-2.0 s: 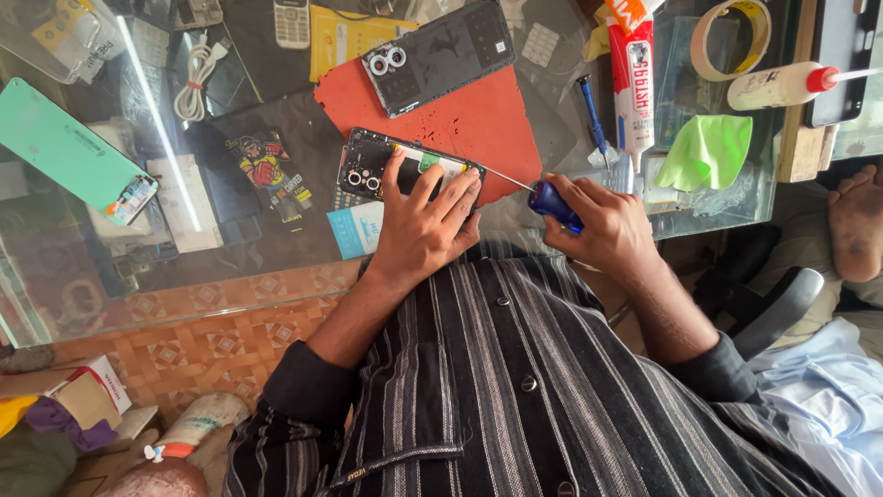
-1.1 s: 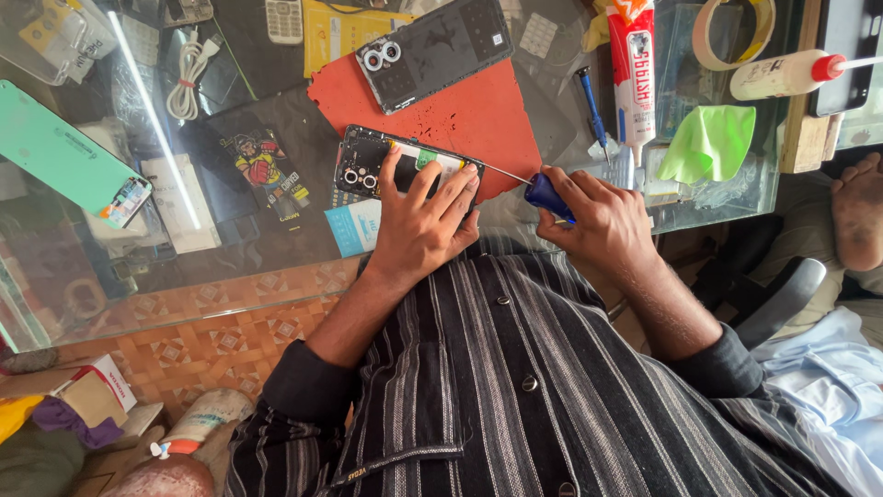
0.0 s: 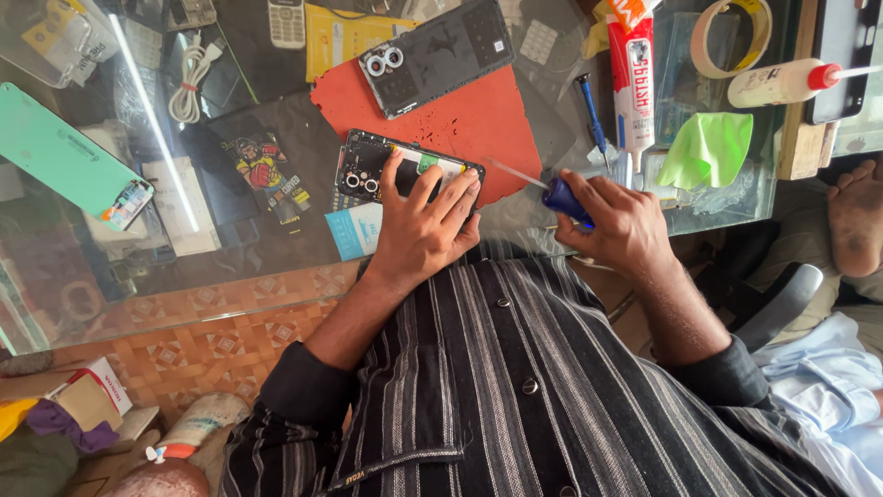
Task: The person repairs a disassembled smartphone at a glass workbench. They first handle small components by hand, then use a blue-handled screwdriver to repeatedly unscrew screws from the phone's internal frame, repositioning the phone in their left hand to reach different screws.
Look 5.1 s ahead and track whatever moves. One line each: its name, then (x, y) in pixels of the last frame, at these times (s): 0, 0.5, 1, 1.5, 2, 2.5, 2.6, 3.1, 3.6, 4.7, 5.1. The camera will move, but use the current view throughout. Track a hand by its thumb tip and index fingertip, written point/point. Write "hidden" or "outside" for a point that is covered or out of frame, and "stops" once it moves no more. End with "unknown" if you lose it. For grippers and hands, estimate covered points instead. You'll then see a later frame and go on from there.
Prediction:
thick blue-handled screwdriver: (563, 197) (557, 201) (547, 202) (528, 207) (516, 198) (526, 195) (523, 194) (525, 193) (524, 192) (512, 192) (505, 191)
left hand: (471, 213)/(472, 183) (473, 214)/(471, 184) (471, 220)/(470, 189) (471, 235)/(439, 182) (470, 228)/(429, 173) (470, 221)/(432, 169) (471, 221)/(433, 170) (470, 219)/(432, 167) (471, 216)/(436, 161) (470, 217)/(434, 164) (470, 221)/(434, 168)
right hand: (563, 216)/(564, 168) (559, 218)/(560, 173) (546, 220)/(549, 174) (531, 226)/(531, 178) (518, 215)/(518, 169) (529, 212)/(527, 163) (526, 212)/(525, 165) (528, 210)/(527, 159) (527, 211)/(526, 160) (514, 211)/(515, 164) (507, 208)/(507, 163)

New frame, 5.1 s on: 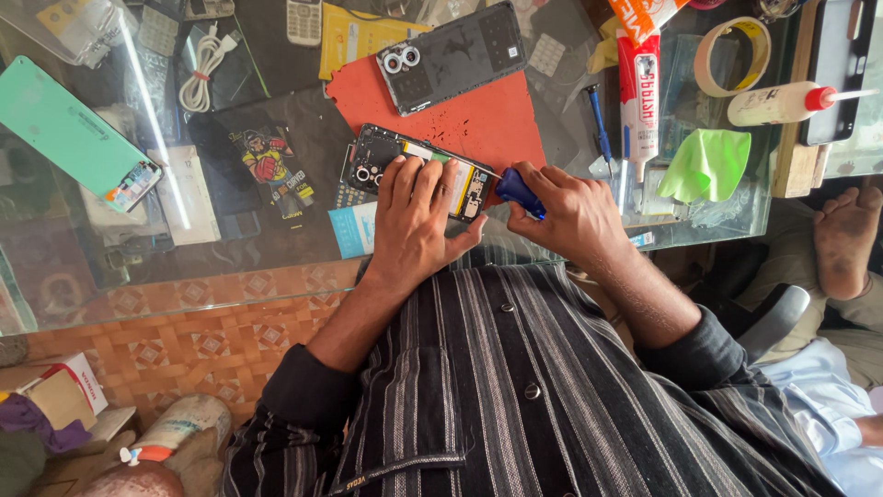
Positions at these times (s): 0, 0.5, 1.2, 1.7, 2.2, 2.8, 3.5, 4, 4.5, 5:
thick blue-handled screwdriver: (516, 189) (527, 178) (523, 186) (514, 186) (511, 185) (500, 182) (519, 186) (510, 187) (502, 176) (491, 174)
left hand: (480, 217)/(448, 162) (482, 217)/(451, 163) (486, 215)/(437, 159) (484, 214)/(436, 155) stops
right hand: (516, 206)/(519, 162) (525, 197)/(524, 153) (527, 206)/(528, 157) (516, 204)/(518, 158) (510, 205)/(515, 159) (497, 204)/(504, 154) (522, 205)/(521, 158) (512, 207)/(515, 159) (503, 196)/(503, 149) (488, 196)/(495, 147)

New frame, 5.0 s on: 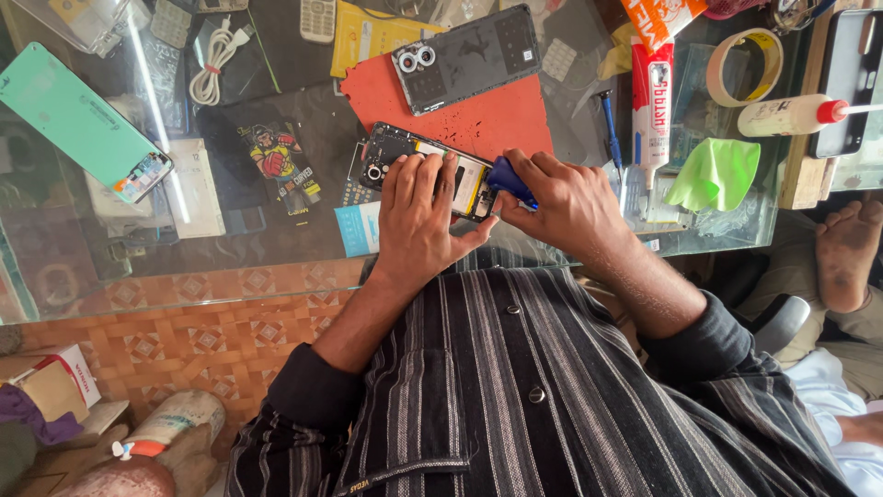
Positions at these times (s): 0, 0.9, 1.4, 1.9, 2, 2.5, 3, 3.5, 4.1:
opened black smartphone body: (430, 171) (449, 177) (512, 175) (506, 176) (505, 179) (493, 176) (485, 177) (467, 193) (425, 219)
thick blue-handled screwdriver: (506, 177) (555, 178) (595, 176) (572, 188) (569, 194) (567, 195) (575, 187) (557, 212) (520, 217)
left hand: (489, 217)/(446, 155) (467, 223)/(416, 128) (518, 215)/(494, 139) (499, 188)/(490, 125) (500, 183)/(487, 115) (514, 217)/(483, 133) (506, 221)/(489, 146) (488, 247)/(477, 159) (448, 270)/(449, 176)
right hand: (503, 199)/(512, 149) (554, 197)/(564, 156) (586, 202)/(605, 152) (565, 210)/(580, 168) (561, 216)/(576, 173) (563, 215)/(577, 169) (574, 207)/(583, 161) (554, 232)/(560, 194) (507, 218)/(522, 199)

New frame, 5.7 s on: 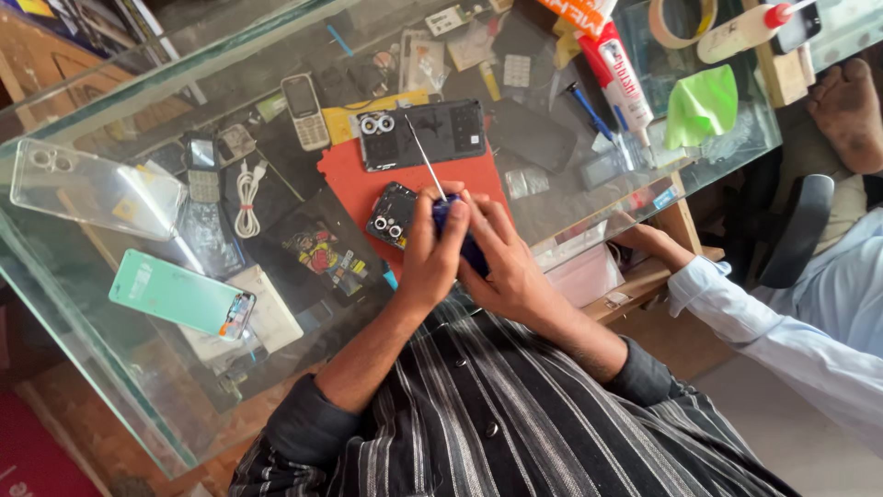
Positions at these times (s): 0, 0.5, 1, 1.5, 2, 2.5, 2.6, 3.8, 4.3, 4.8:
thick blue-handled screwdriver: (454, 224) (443, 258) (423, 262) (395, 282) (413, 298) (398, 349) (396, 363) (481, 246) (500, 249) (502, 246)
metal tweezers: hidden hidden outside (475, 193) (467, 214) (466, 229) (469, 230) (549, 122) stops
left hand: (465, 209)/(465, 189) (450, 210)/(462, 227) (425, 208)/(442, 231) (398, 228)/(415, 238) (433, 248)/(443, 265) (439, 271)/(438, 292) (438, 282)/(439, 306) (448, 265)/(427, 230) (461, 273)/(435, 214) (460, 273)/(433, 214)

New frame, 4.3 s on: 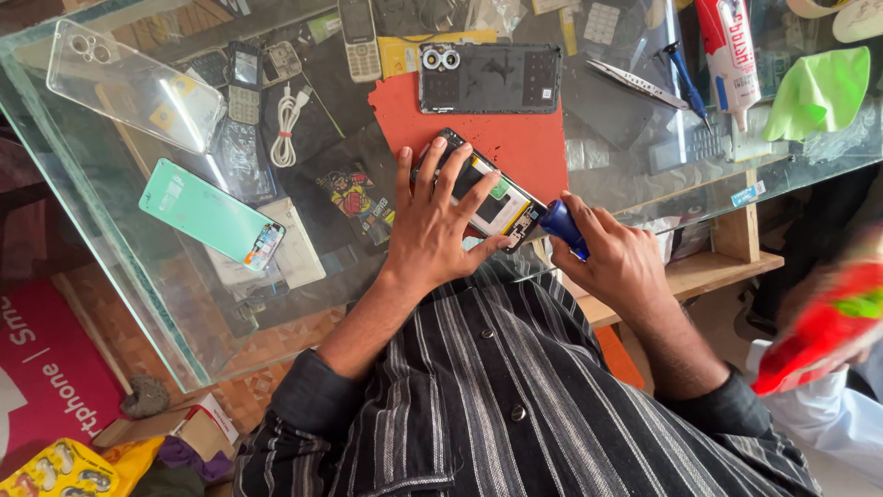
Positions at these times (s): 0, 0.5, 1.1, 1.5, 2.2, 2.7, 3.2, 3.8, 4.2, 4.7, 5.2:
thick blue-handled screwdriver: (559, 222) (562, 219) (552, 215) (546, 202) (531, 197) (527, 195) (517, 198) (542, 222) (551, 191) (548, 177) (589, 209)
left hand: (510, 241)/(495, 170) (510, 240)/(492, 170) (508, 243)/(491, 170) (507, 243)/(489, 169) (503, 246)/(488, 176) (503, 251)/(484, 179) (489, 256)/(473, 187) (488, 256)/(477, 192) (502, 251)/(488, 190) (527, 226)/(494, 190) (495, 184)/(432, 145)
right hand: (555, 242)/(567, 191) (558, 239)/(569, 188) (548, 235)/(563, 185) (543, 223)/(555, 167) (525, 218)/(542, 166) (524, 218)/(538, 162) (513, 221)/(522, 166) (534, 248)/(546, 188) (547, 215)/(549, 156) (545, 199)/(553, 139) (587, 228)/(586, 172)

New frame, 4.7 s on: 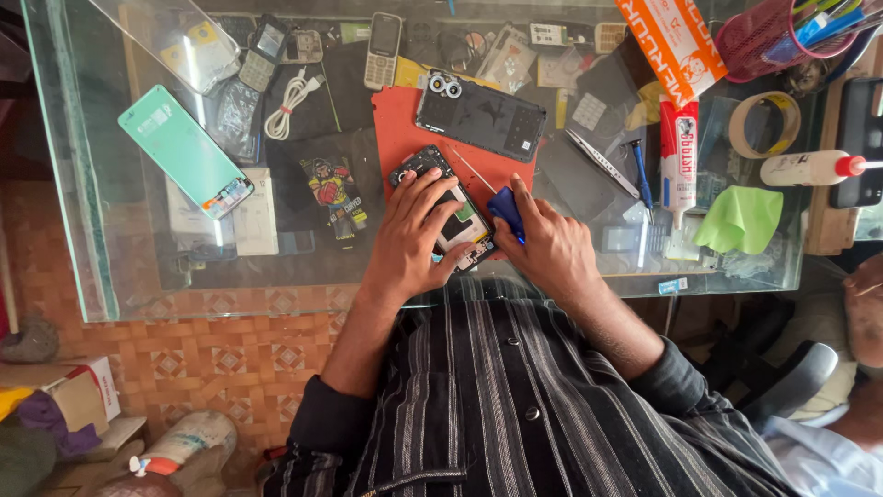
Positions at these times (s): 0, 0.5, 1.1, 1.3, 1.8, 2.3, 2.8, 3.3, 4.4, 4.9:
opened black smartphone body: (444, 210) (452, 202) (445, 209) (454, 203) (416, 195) (311, 214) (275, 317) (295, 357) (194, 288) (182, 272)
thick blue-handled screwdriver: (505, 207) (533, 246) (534, 249) (540, 251) (523, 269) (419, 313) (399, 387) (394, 428) (303, 357) (270, 332)
left hand: (475, 240)/(455, 201) (458, 199)/(413, 146) (438, 183)/(419, 174) (441, 182)/(431, 169) (400, 185)/(429, 173) (361, 238)/(355, 197) (337, 347)/(329, 305) (349, 389)/(348, 354) (232, 322)/(252, 308) (211, 304)/(234, 284)
right hand: (498, 225)/(517, 176) (527, 262)/(538, 213) (529, 268)/(538, 216) (538, 270)/(546, 222) (521, 289)/(529, 231) (410, 331)/(437, 277) (390, 401)/(420, 354) (381, 439)/(417, 398) (290, 372)/(330, 328) (259, 345)/(297, 301)

